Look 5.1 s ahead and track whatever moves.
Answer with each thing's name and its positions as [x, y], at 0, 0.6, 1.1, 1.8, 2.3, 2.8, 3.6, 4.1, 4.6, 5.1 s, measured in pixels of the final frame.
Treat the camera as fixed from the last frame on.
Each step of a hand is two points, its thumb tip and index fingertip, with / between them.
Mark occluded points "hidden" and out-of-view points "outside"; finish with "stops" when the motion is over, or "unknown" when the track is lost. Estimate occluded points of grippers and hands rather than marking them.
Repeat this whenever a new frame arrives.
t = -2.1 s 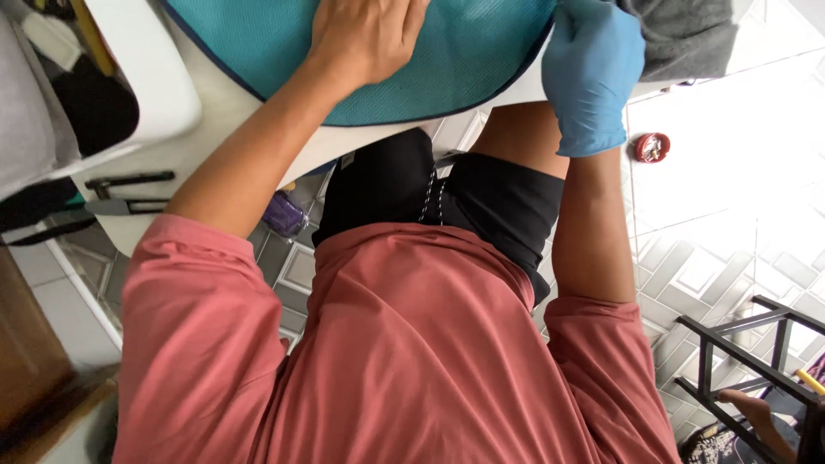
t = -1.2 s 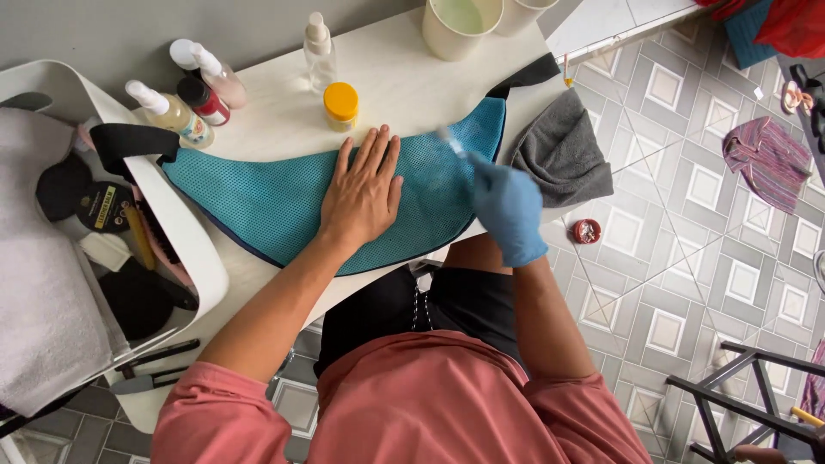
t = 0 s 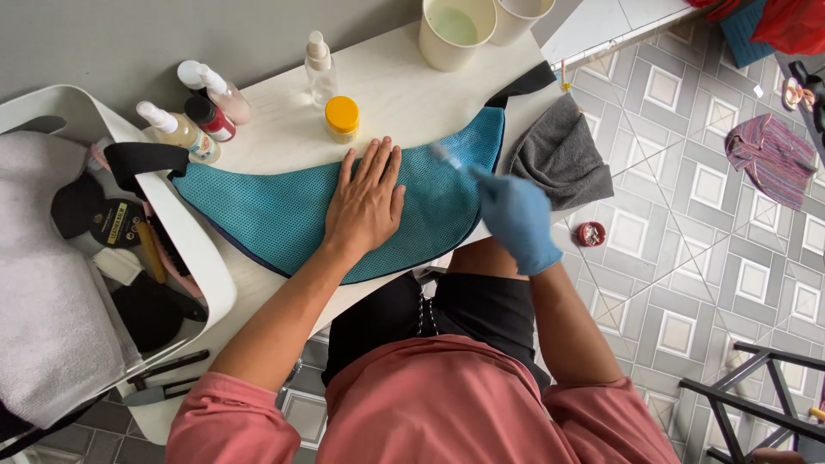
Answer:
white toothbrush: [458, 165] [461, 181] [450, 182] [476, 199] [459, 211] [501, 204] [550, 9] [541, 1] [493, 178] [464, 237]
left hand: [403, 187]/[399, 148] [402, 188]/[400, 150] [403, 187]/[399, 149] [403, 188]/[400, 149] [404, 187]/[401, 148] [405, 186]/[400, 148] [426, 209]/[401, 146] [428, 201]/[405, 155] [439, 221]/[408, 152] [439, 236]/[407, 149]
right hand: [479, 188]/[469, 170] [483, 200]/[475, 178] [474, 200]/[463, 180] [496, 220]/[489, 198] [482, 234]/[475, 211] [511, 235]/[504, 213] [565, 23]/[559, 13] [565, 3]/[545, 3] [503, 203]/[492, 185] [492, 240]/[481, 224]

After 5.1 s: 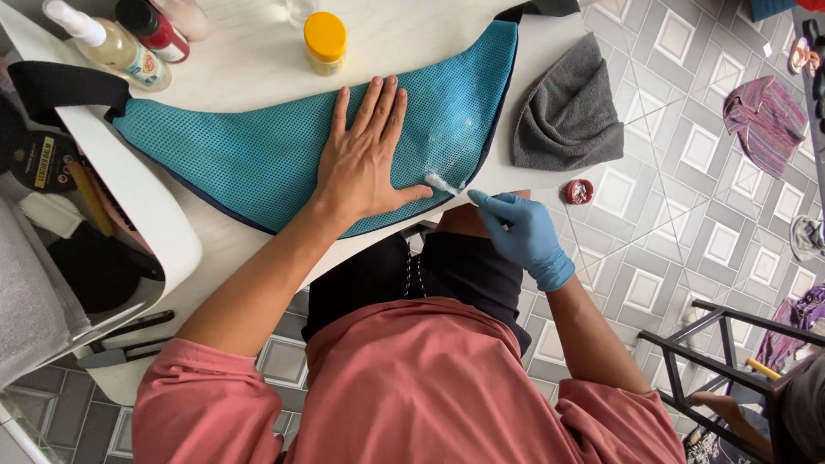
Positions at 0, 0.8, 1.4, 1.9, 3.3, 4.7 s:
white toothbrush: [460, 195] [495, 181] [491, 185] [503, 174] outside [466, 95]
left hand: [433, 193]/[403, 87] [435, 203]/[404, 87] [434, 215]/[403, 88] stops
right hand: [490, 199]/[479, 181] [513, 205]/[502, 187] [509, 208]/[497, 189] [506, 201]/[499, 183] outside [465, 124]/[456, 102]

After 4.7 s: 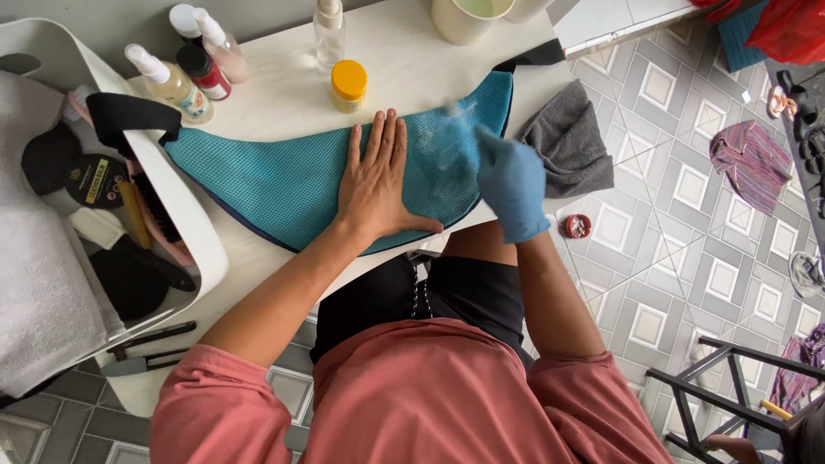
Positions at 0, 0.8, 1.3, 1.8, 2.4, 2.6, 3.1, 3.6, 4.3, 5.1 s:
white toothbrush: [469, 130] [452, 163] [457, 182] [500, 156] [499, 195] [474, 229] [467, 235] [479, 207] [568, 61] outside
right hand: [468, 155]/[460, 137] [471, 179]/[462, 159] [481, 195]/[472, 175] [506, 188]/[501, 167] [511, 219]/[501, 201] [500, 239]/[486, 224] [496, 247]/[482, 231] [492, 235]/[483, 215] [582, 97]/[582, 67] [336, 100]/[359, 50]

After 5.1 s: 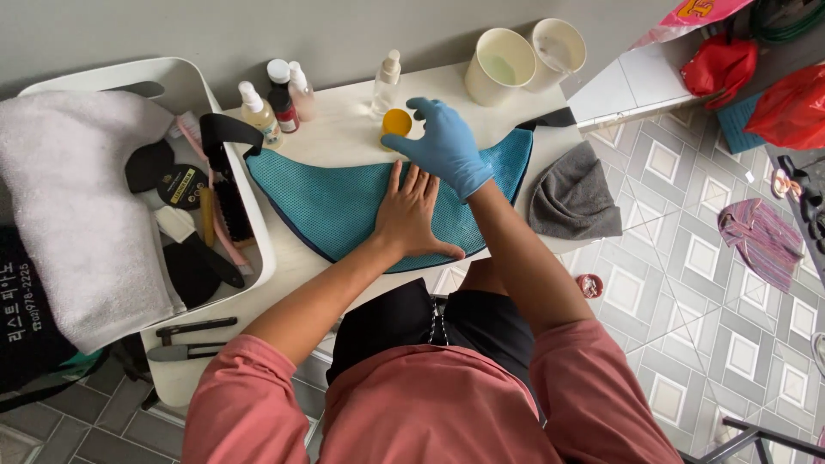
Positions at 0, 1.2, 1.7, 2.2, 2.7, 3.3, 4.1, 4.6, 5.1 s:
small yellow-lidded powder jar: [396, 128] [519, 198] [518, 201] [503, 175] [513, 179] [499, 187] [499, 152] [521, 172] [502, 206]
right hand: [388, 138]/[410, 102] [537, 181]/[507, 177] [534, 189]/[505, 174] [497, 176]/[500, 159] [495, 190]/[495, 173] [484, 202]/[487, 183] [483, 163]/[482, 148] [500, 188]/[505, 172] [486, 218]/[488, 203]

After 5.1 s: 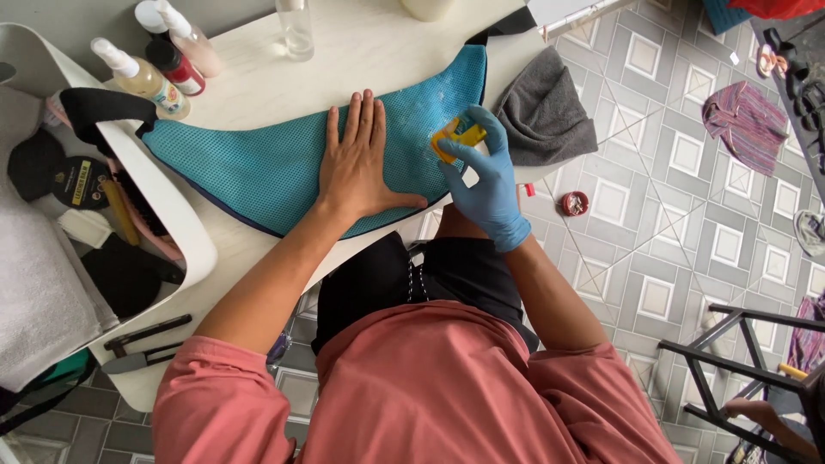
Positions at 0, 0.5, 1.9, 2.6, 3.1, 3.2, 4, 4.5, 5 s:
small yellow-lidded powder jar: [458, 139] [469, 137] [470, 124] [472, 111] [475, 107] [494, 81] [504, 67] [464, 24] outside
right hand: [442, 155]/[440, 139] [455, 154]/[458, 138] [458, 146]/[467, 108] [464, 124]/[475, 96] [462, 125]/[477, 94] [475, 99]/[492, 66] [540, 32]/[481, 43] [449, 16]/outside outside

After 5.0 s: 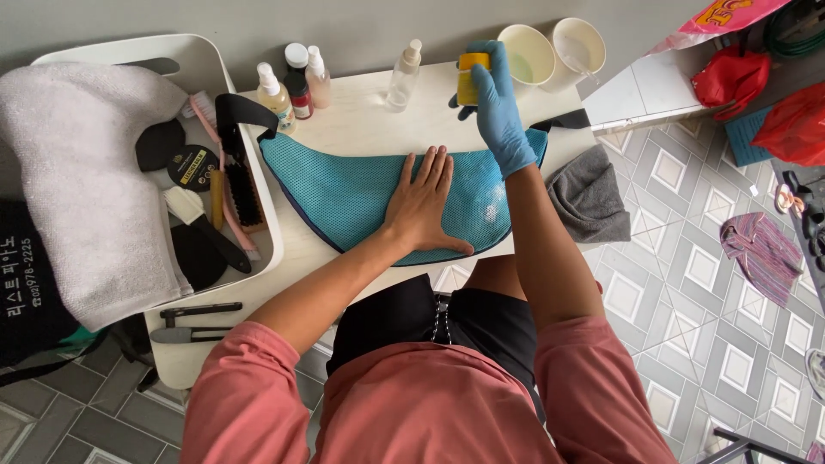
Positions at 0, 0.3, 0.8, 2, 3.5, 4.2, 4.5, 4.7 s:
white toothbrush: [580, 64] [580, 64] hidden [587, 78] [517, 212] [503, 240] [487, 254] [523, 224]
small yellow-lidded powder jar: [472, 80] [435, 80] [432, 89] stops
left hand: [475, 254]/[450, 154] [475, 255]/[450, 155] [474, 254]/[451, 155] [474, 254]/[451, 155] [480, 249]/[455, 158] [480, 253]/[459, 160] [480, 253]/[468, 174] [478, 255]/[467, 176]
right hand: [472, 66]/[468, 56] [436, 86]/[434, 60] [559, 59]/[567, 32] [614, 94]/[606, 109] [540, 234]/[534, 213] [525, 265]/[522, 244] [515, 264]/[510, 247] [538, 252]/[535, 231]

